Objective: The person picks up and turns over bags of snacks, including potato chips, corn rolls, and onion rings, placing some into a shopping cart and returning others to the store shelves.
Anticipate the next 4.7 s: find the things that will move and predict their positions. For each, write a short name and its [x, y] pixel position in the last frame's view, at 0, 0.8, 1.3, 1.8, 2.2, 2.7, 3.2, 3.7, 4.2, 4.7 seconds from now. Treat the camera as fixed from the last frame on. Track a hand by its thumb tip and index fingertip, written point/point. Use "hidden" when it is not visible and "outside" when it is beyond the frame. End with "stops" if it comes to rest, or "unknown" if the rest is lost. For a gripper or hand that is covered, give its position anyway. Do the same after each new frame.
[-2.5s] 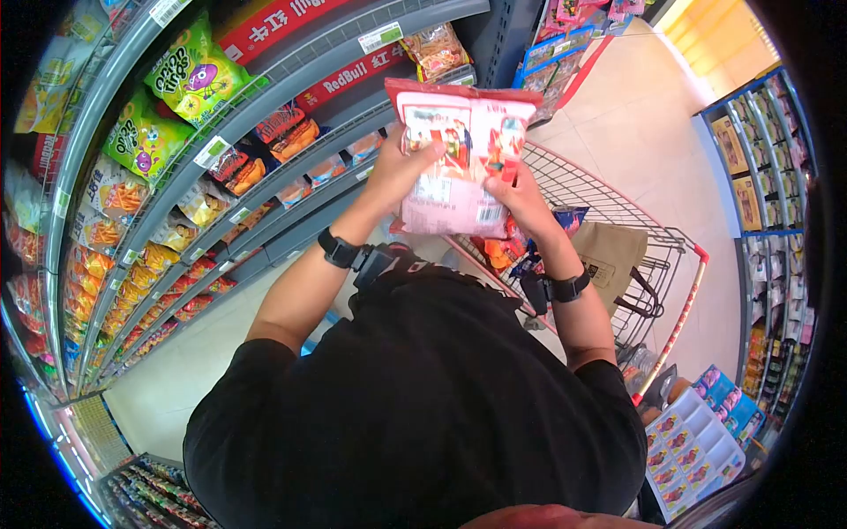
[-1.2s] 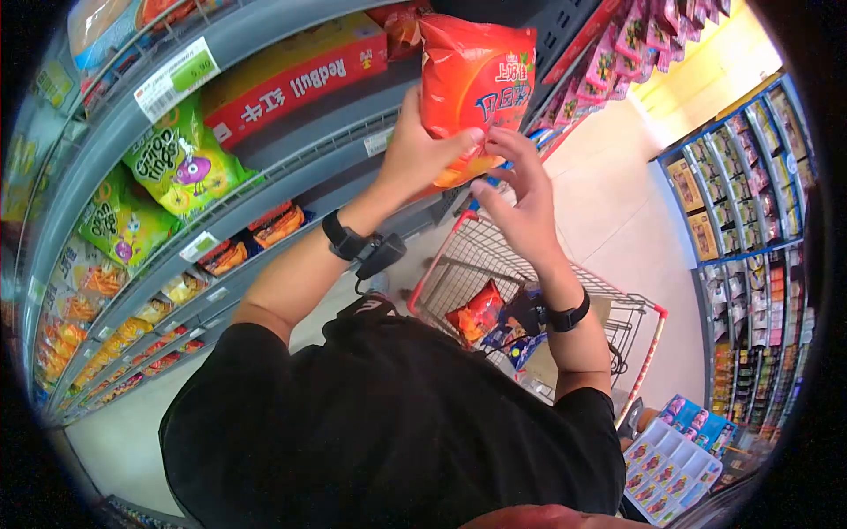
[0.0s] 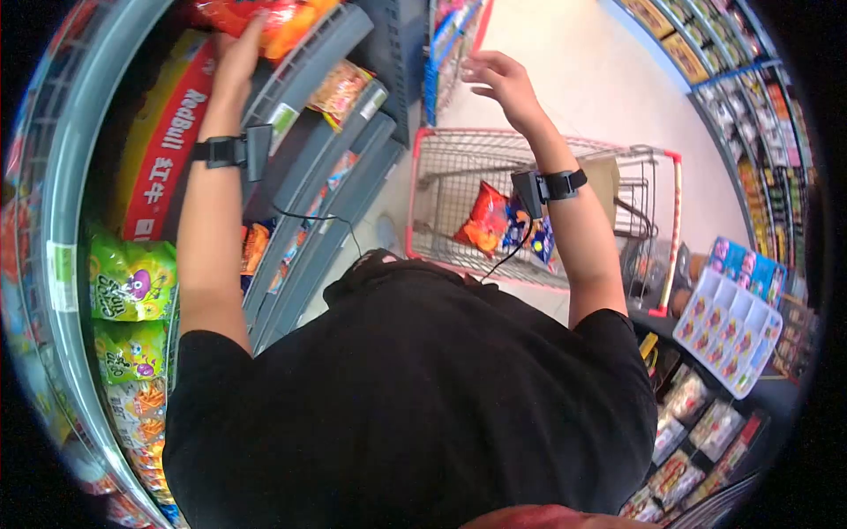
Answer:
blue barbecue potato chip bag: [519, 212] [530, 190] [525, 194] [334, 315] [285, 411] [285, 400] [357, 292] [377, 272] [366, 250] [316, 234]
left hand: [264, 15]/[251, 5] [349, 164]/[334, 135] [337, 274]/[332, 256] [331, 357]/[307, 332] [300, 413]/[268, 388] [272, 412]/[261, 389] [368, 326]/[338, 301] [365, 292]/[352, 263] [349, 251]/[344, 236] [328, 249]/[301, 233]
right hand: [478, 67]/[471, 56] [529, 178]/[528, 161] [522, 185]/[525, 183] [368, 300]/[364, 296] [269, 408]/[262, 403] [288, 388]/[281, 357] [366, 286]/[366, 259] [408, 261]/[386, 242] [385, 238]/[382, 230] [334, 261]/[332, 217]

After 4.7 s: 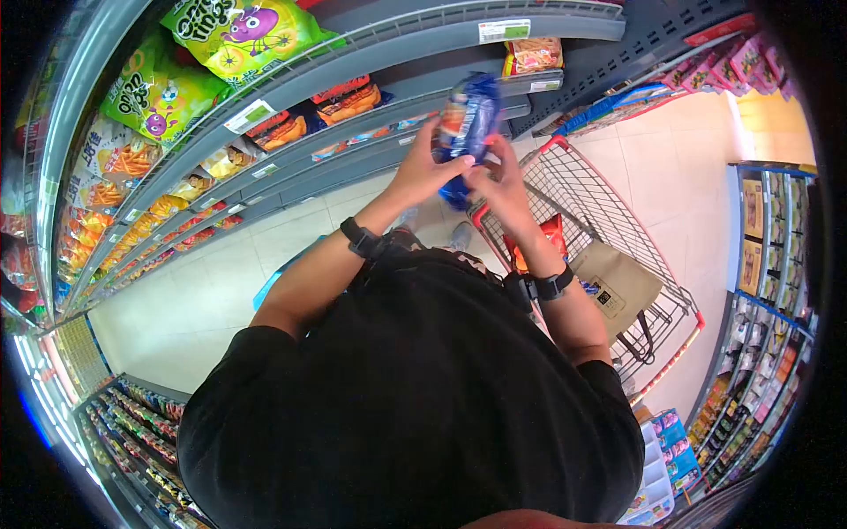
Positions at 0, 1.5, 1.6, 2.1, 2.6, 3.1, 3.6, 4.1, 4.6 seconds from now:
blue barbecue potato chip bag: [467, 136] [427, 84] [426, 84] [411, 84] [417, 71] stops
red tomato potato chip bag: [545, 242] [545, 242] [545, 242] [545, 242] [545, 242] [545, 242] [535, 242] [534, 241] [531, 220]
left hand: [467, 158]/[446, 124] [313, 97]/[314, 91] [311, 98]/[313, 93] [308, 96]/[310, 92] [367, 130]/[364, 115] [466, 192]/[469, 187] [414, 253]/[414, 247] [374, 294]/[376, 285] [335, 323]/[336, 313]
right hand: [466, 172]/[486, 137] [456, 61]/[460, 52] [457, 58]/[459, 52] [442, 60]/[448, 52] [559, 218]/[560, 217] [563, 259]/[563, 263] [529, 238]/[529, 249] [533, 241]/[532, 247] [540, 236]/[536, 241]

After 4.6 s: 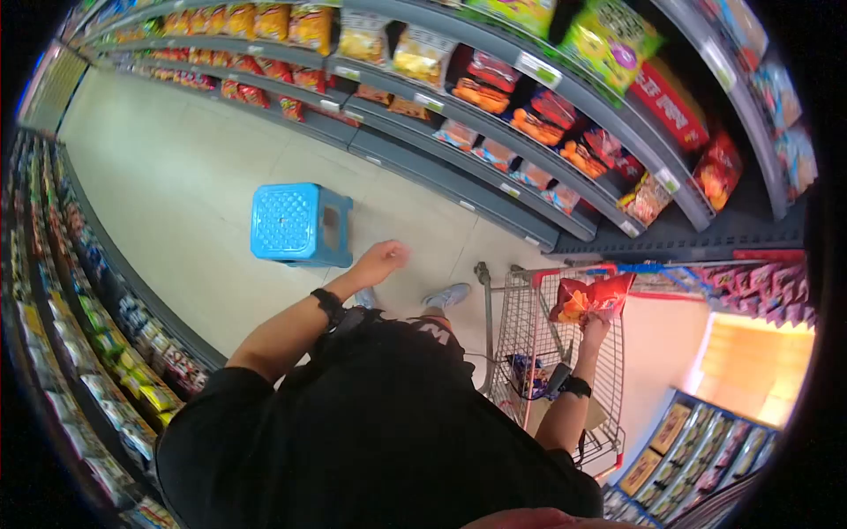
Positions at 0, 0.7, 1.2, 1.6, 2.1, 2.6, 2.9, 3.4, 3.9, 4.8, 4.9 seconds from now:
red tomato potato chip bag: [592, 298] [281, 237] [294, 239] [337, 248] [406, 228] [546, 281] [591, 300] [619, 299] [698, 190] [687, 130] [679, 123]
left hand: [405, 260]/[410, 253] [291, 248]/[277, 207] [275, 253]/[284, 212] [305, 257]/[322, 211] [396, 263]/[386, 199] [539, 282]/[536, 245] [598, 291]/[593, 271] [634, 284]/[624, 270] [696, 198]/[692, 166] [689, 138]/[677, 102] [674, 128]/[660, 91]
right hand: [590, 312]/[587, 313] [288, 262]/[300, 262] [313, 251]/[331, 219] [358, 265]/[373, 239] [407, 288]/[446, 241] [557, 303]/[558, 278] [611, 325]/[602, 299] [629, 319]/[622, 304] [690, 239]/[720, 226] [666, 276]/[668, 274] [629, 344]/[630, 347]

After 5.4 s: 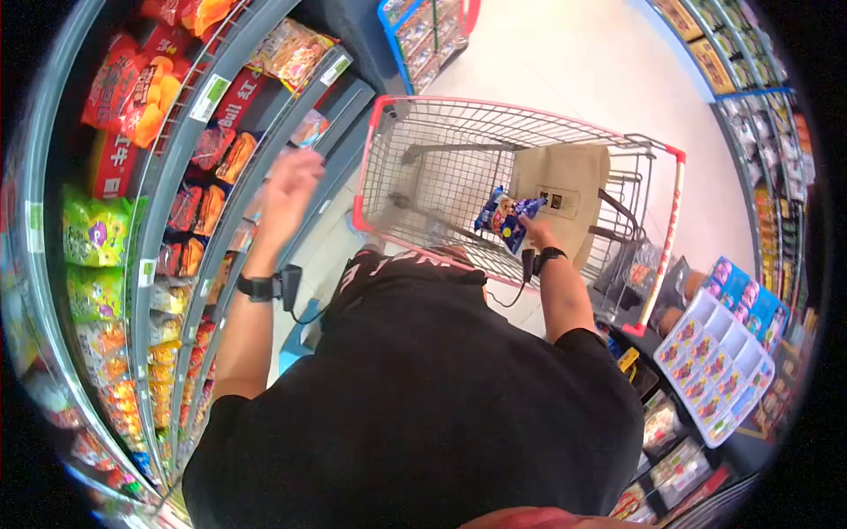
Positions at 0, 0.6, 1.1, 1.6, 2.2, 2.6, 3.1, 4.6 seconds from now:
blue barbecue potato chip bag: [508, 217] [472, 183] [273, 307] [259, 372] [251, 390] [223, 349] [248, 281] [245, 232]
left hand: [313, 179]/[311, 156] [325, 273]/[325, 256] [282, 357]/[235, 352] [252, 414]/[239, 390] [249, 436]/[236, 420] [240, 396]/[216, 393] [221, 325]/[219, 305] [221, 255]/[217, 245]
right hand: [517, 217]/[529, 224] [469, 180]/[469, 183] [256, 333]/[254, 332] [243, 408]/[233, 378] [242, 423]/[235, 399] [219, 385]/[208, 359] [228, 295]/[231, 278] [237, 255]/[224, 218]

